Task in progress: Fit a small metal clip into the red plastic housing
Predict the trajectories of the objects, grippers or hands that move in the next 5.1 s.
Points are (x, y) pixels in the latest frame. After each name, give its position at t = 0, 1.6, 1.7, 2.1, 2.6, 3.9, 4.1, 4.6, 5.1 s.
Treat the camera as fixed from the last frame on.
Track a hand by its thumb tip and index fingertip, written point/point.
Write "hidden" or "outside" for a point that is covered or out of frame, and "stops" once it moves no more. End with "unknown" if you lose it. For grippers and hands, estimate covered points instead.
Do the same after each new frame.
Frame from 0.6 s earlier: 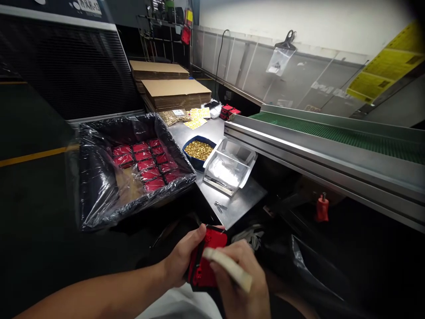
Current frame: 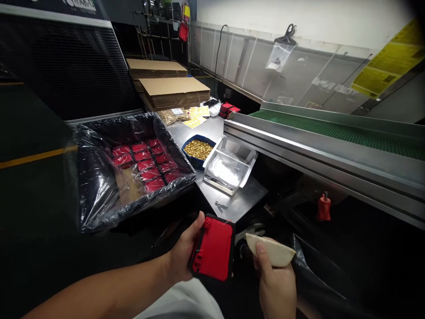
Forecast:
red and black plastic housing: (214, 250) (208, 253) (209, 252) (221, 251) (222, 275) (208, 272) (211, 276) (212, 282) (213, 284)
beige half-round scraper: (270, 251) (247, 201) stops
metal nail clipper: (220, 206) (220, 206) (220, 206) (220, 206) (220, 206) (241, 223) (254, 239) (258, 264) (256, 269)
left hand: (206, 213)/(231, 227) (198, 216)/(225, 225) (198, 216)/(225, 225) (225, 305)/(234, 228) outside/(238, 247) (206, 290)/(223, 239) (214, 301)/(227, 243) (207, 302)/(231, 249) (205, 301)/(233, 251)
right hand: (259, 243)/(261, 242) (249, 199)/(257, 197) (251, 202)/(261, 200) (236, 265)/(233, 232) (245, 263)/(234, 249) (245, 222)/(239, 222) (255, 239)/(258, 227) (259, 270)/(266, 240) (257, 273)/(260, 262)

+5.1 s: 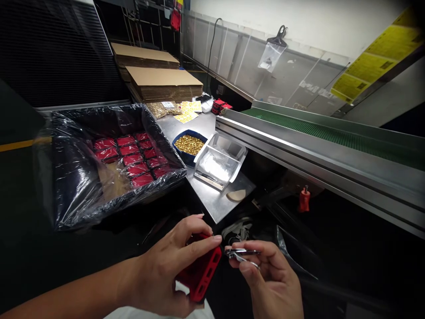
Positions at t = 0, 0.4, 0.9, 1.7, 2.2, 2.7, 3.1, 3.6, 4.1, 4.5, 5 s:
red and black plastic housing: (201, 272) (202, 272) (204, 274) (204, 275) (205, 274) (205, 273) (204, 270) (202, 271) (192, 261) (178, 258) (172, 264)
metal nail clipper: (242, 254) (249, 248) (243, 253) (241, 253) (243, 254) (243, 252) (245, 249) (241, 250) (231, 219) (226, 216) (229, 224)
left hand: (193, 289)/(220, 240) (195, 292)/(224, 240) (194, 289)/(224, 247) (194, 293)/(226, 246) (197, 299)/(227, 245) (197, 292)/(228, 244) (200, 285)/(225, 240) (200, 291)/(225, 242) (196, 305)/(206, 242) (183, 283)/(189, 245) (182, 241)/(179, 240)
right hand: (243, 258)/(246, 248) (250, 254)/(251, 246) (242, 267)/(245, 248) (239, 267)/(241, 251) (243, 264)/(244, 250) (243, 260)/(246, 249) (245, 250)/(248, 244) (242, 250)/(247, 248) (231, 217)/(233, 216) (225, 217)/(227, 218) (226, 228)/(227, 226)

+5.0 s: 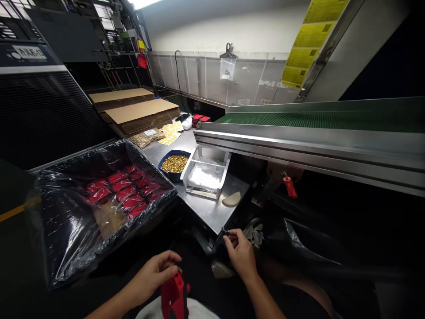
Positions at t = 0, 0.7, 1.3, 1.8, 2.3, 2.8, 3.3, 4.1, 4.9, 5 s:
red and black plastic housing: (174, 296) (174, 298) (179, 293) (183, 303) (186, 309) (188, 306) (206, 294) (212, 291) (217, 277) (215, 280)
metal nail clipper: (227, 233) (219, 234) (183, 265) (188, 266) (187, 269) (198, 261) (228, 253) (226, 243) (243, 240) (242, 241)
left hand: (179, 268)/(179, 267) (181, 247)/(195, 267) (173, 234)/(197, 246) (177, 235)/(200, 250) (182, 236)/(200, 257) (182, 236)/(204, 261) (185, 240)/(200, 256) outside/(209, 274) (203, 304)/(202, 289) (204, 305)/(199, 293)
right hand: (225, 239)/(228, 236) (218, 239)/(220, 240) (183, 274)/(185, 275) (190, 271)/(192, 280) (192, 276)/(185, 259) (205, 270)/(199, 258) (232, 258)/(221, 269) (233, 242)/(220, 253) (252, 243)/(235, 244) (252, 245)/(234, 246)

